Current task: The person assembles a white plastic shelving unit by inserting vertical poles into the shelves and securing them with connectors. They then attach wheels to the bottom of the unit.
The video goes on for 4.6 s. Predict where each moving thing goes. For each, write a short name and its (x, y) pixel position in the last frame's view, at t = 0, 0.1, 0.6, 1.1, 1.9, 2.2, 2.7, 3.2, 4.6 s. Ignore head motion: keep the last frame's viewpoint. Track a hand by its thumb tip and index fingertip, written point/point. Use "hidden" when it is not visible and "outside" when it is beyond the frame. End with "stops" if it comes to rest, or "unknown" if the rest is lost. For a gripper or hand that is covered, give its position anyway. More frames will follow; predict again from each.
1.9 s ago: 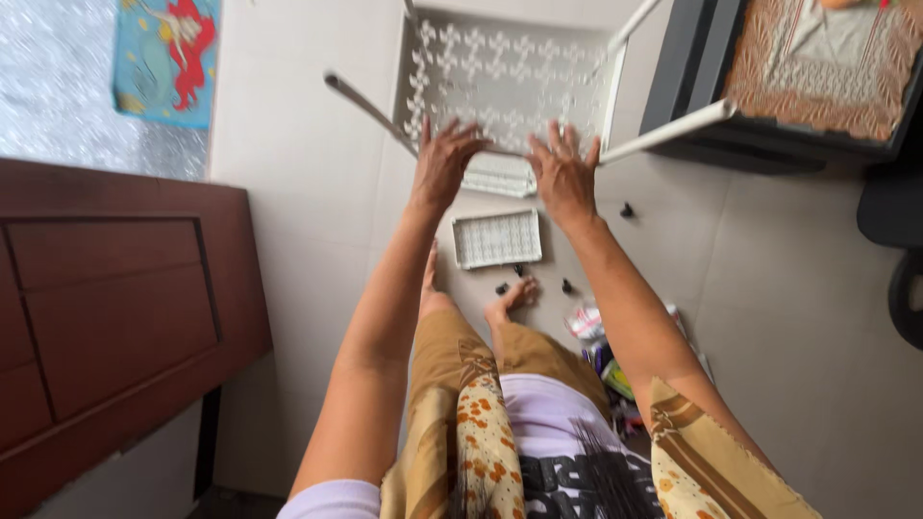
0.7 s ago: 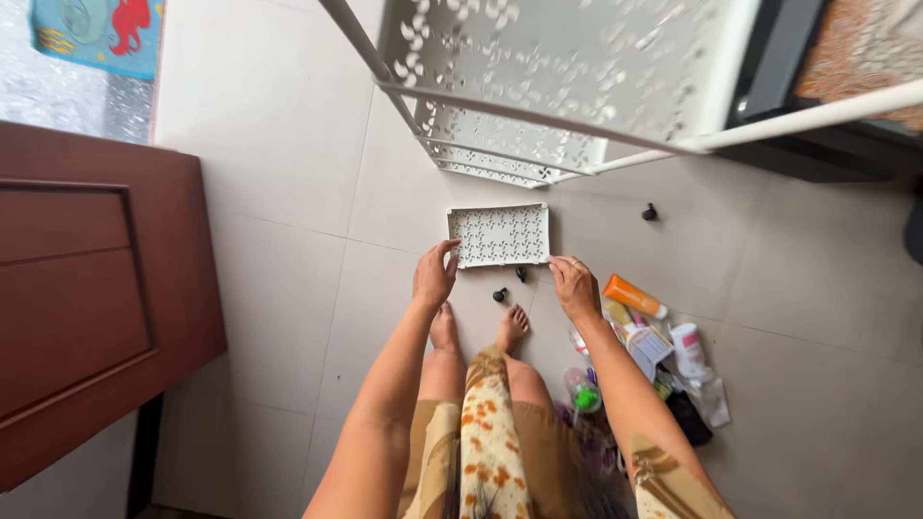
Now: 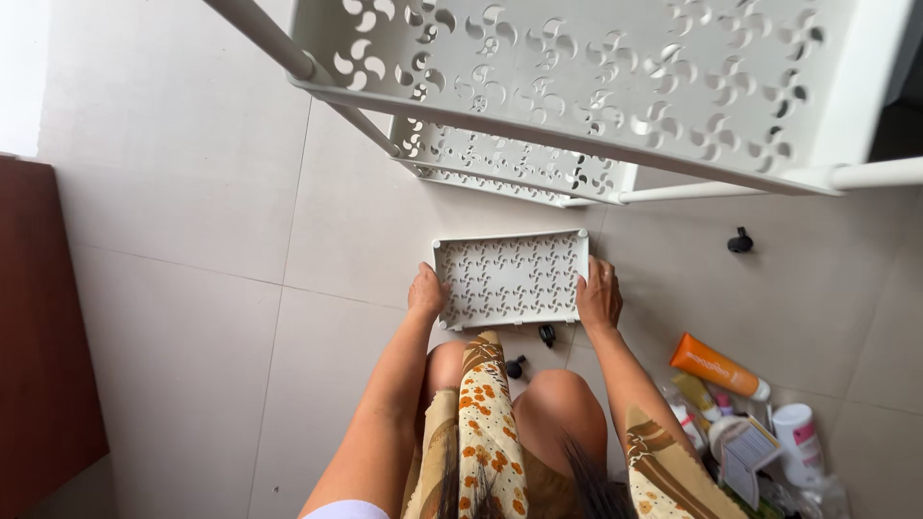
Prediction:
white perforated shelf tray: (511, 280) (513, 287) (514, 284) (528, 333) hidden hidden hidden hidden hidden
small white plastic hook: hidden hidden hidden (439, 343) outside hidden hidden hidden hidden
small white plastic hook: hidden hidden hidden (512, 353) outside hidden hidden hidden hidden
small white plastic hook: hidden hidden hidden (582, 366) outside hidden hidden hidden hidden
left hand: (448, 283)/(429, 272) (438, 278)/(429, 271) (434, 269)/(427, 259) (421, 267)/(412, 254) outside unknown
right hand: (578, 274)/(591, 253) (581, 277)/(595, 261) (586, 280)/(595, 272) (619, 303)/(628, 295) outside unknown

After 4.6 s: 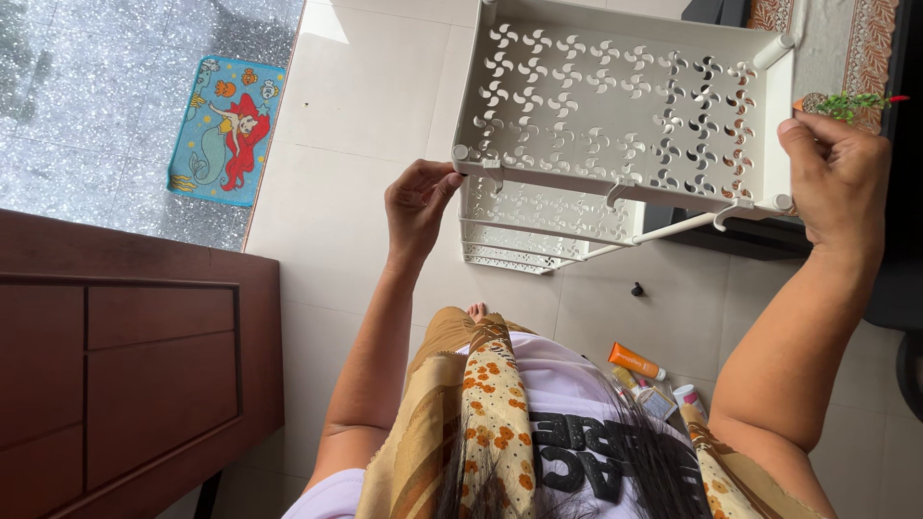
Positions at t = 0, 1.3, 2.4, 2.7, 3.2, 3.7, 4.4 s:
white plastic shelving unit with poles: (545, 219) (576, 231) (496, 196) (491, 195) (496, 189) (535, 183) (540, 220)
white perforated shelf tray: (623, 108) (603, 115) (570, 93) (565, 92) (564, 87) (610, 62) (604, 124)
small white plastic hook: (493, 173) hidden (447, 152) (442, 153) (442, 151) (498, 128) hidden
small white plastic hook: (619, 189) (594, 195) (556, 170) (551, 171) (546, 168) (607, 135) hidden
small white plastic hook: (728, 213) (705, 218) hidden hidden hidden (716, 144) hidden
left hand: (460, 176)/(458, 172) (588, 210)/(597, 176) (684, 200)/(726, 167) (675, 204)/(719, 168) (682, 192)/(708, 165) (497, 23)/outside (450, 97)/(477, 92)
right hand: (786, 129)/(786, 115) (794, 160)/(759, 160) (677, 198)/(665, 195) (669, 200)/(659, 201) (661, 206)/(660, 204) (727, 157)/(744, 111) (756, 73)/(753, 47)

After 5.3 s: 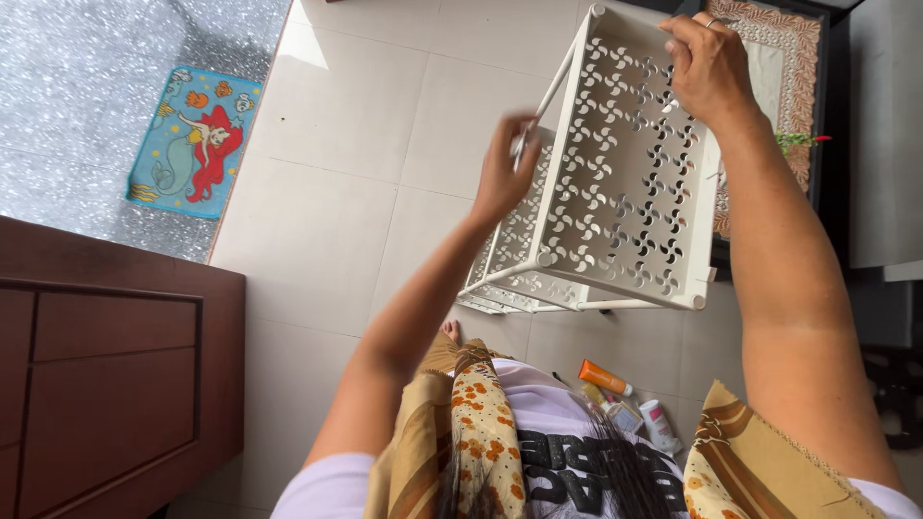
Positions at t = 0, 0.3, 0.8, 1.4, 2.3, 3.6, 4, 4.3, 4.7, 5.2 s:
white plastic shelving unit with poles: (526, 245) (533, 199) (544, 168) (548, 168) (562, 179) (578, 240) stops
white perforated shelf tray: (632, 166) (630, 168) (630, 167) (628, 175) (607, 181) (565, 185) (561, 175) (558, 187) (560, 177) (560, 177)
small white plastic hook: (711, 272) (715, 260) (716, 234) (723, 235) hidden (705, 226) stops
left hand: (535, 139)/(534, 117) (576, 39)/(587, 15) (574, 43)/(587, 39) (575, 46)/(589, 43) (603, 14)/(605, 22) (552, 179)/(563, 99) (569, 194)/(550, 144) (563, 201)/(546, 151) (469, 172)/(452, 122) (447, 145)/(433, 106)
right hand: (677, 43)/(667, 33) (670, 45)/(661, 32) (675, 46)/(666, 31) (669, 54)/(660, 36) (673, 58)/(657, 41) (597, 177)/(642, 107) (567, 196)/(584, 142) (568, 199)/(583, 150) (559, 253)/(594, 179) (626, 201)/(649, 150)

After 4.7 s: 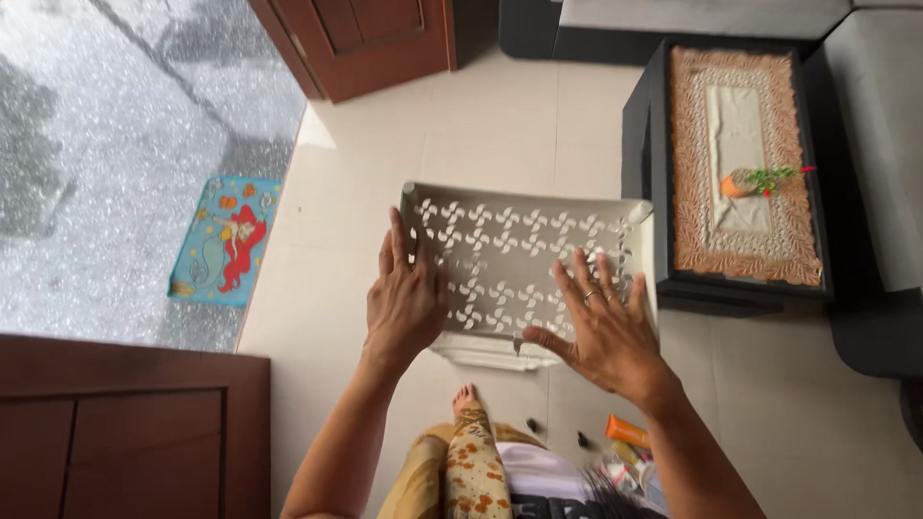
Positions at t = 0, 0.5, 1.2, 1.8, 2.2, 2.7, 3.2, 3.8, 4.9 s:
white plastic shelving unit with poles: (493, 353) (493, 353) (493, 353) (493, 353) (493, 353) (493, 353) (493, 353) (493, 353) (462, 348)
white perforated shelf tray: (525, 267) (523, 269) (517, 256) (512, 244) (515, 238) (518, 236) (524, 244) (524, 244) (531, 223)
small white plastic hook: (518, 345) (518, 345) (503, 328) (508, 321) (509, 315) (523, 331) hidden hidden hidden
left hand: (441, 269)/(424, 225) (419, 247)/(406, 212) (507, 328)/(489, 310) (499, 311)/(487, 300) (502, 304)/(495, 300) (505, 300)/(504, 287) (536, 309)/(532, 296) (585, 313)/(581, 306) (446, 283)/(422, 252)
right hand: (532, 337)/(563, 261) (587, 286)/(605, 235) (516, 338)/(515, 321) (525, 330)/(540, 320) (516, 307)/(502, 331) (533, 327)/(518, 338) (561, 339)/(542, 364) (616, 319)/(606, 347) (488, 283)/(493, 271)

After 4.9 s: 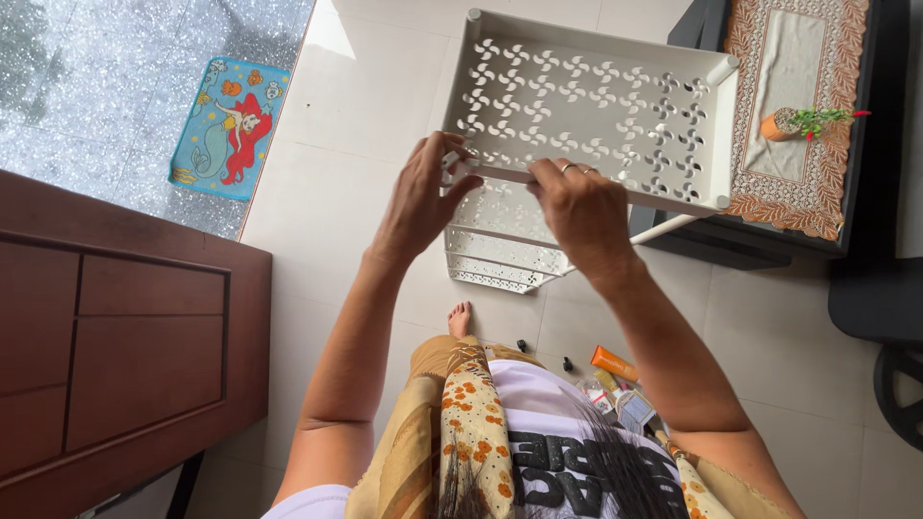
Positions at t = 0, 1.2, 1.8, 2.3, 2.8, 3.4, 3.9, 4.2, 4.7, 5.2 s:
white plastic shelving unit with poles: (508, 234) (543, 213) (541, 207) (548, 207) (569, 191) stops
white perforated shelf tray: (591, 115) (619, 70) (637, 63) (649, 64) (686, 42) (656, 41) (656, 41) (656, 41) (636, 61) (636, 76)
small white plastic hook: (456, 167) (509, 155) (508, 114) (512, 107) (532, 105) (557, 79) (568, 85) (574, 104) (551, 127) (720, 53)
small white plastic hook: hidden hidden hidden hidden (656, 68) (640, 86) hidden hidden hidden hidden
left hand: (480, 181)/(458, 143) (513, 164)/(510, 148) (507, 122)/(513, 75) (508, 123)/(513, 56) (555, 132)/(542, 45) (562, 84)/(578, 66) (559, 106)/(559, 17) (546, 96)/(546, 29) (514, 129)/(519, 115) (552, 85)/(528, 26)
right hand: (527, 185)/(535, 172) (568, 150)/(588, 148) (542, 131)/(560, 123) (529, 123)/(537, 112) (673, 42)/(649, 59) (650, 45)/(637, 71) (578, 88)/(577, 67) (587, 97)/(583, 94) (554, 124)/(562, 113) (737, 40)/(737, 45)

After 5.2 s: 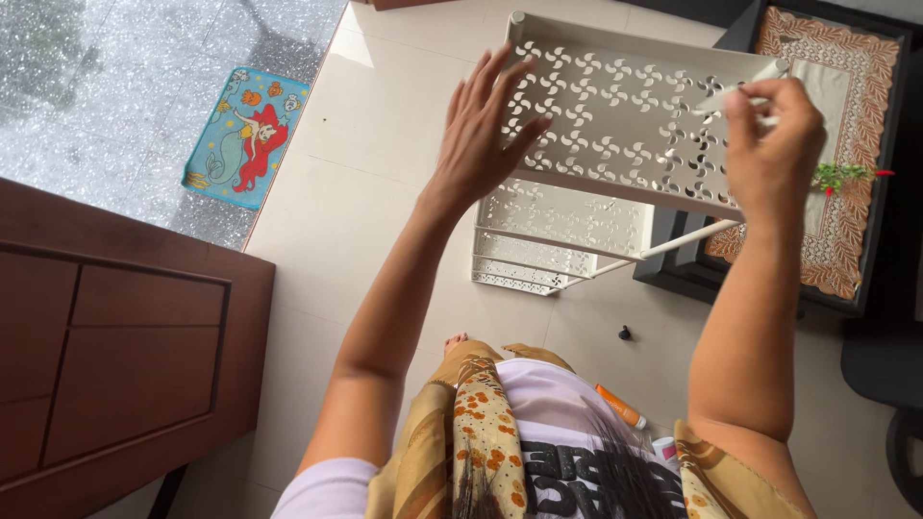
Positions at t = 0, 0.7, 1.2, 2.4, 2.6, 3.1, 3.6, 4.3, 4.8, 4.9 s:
white perforated shelf tray: (632, 118) (632, 118) (632, 118) (634, 110) (633, 111) (635, 112) (652, 112) stops
small white plastic hook: (712, 104) (686, 127) (695, 110) (709, 198) (709, 198) (699, 200) (705, 201) (713, 202) stops
small white plastic hook: hidden hidden hidden hidden hidden hidden (694, 207) (653, 201) (643, 191) (642, 192)
left hand: (548, 123)/(527, 65) (576, 80)/outside (578, 77)/(570, 7) (654, 189)/(663, 177) (653, 192)/(662, 179) (650, 186)/(658, 174) (676, 212)/(696, 174) (653, 200)/(651, 188) (642, 186)/(661, 170) (640, 185)/(658, 167)
right hand: (729, 93)/(730, 97) (687, 121)/(700, 122) (709, 109)/(713, 111) (715, 193)/(726, 183) (716, 190)/(727, 182) (708, 196)/(715, 191) (715, 199)/(700, 182) (659, 197)/(657, 188) (632, 213)/(632, 213) (632, 209)/(634, 211)

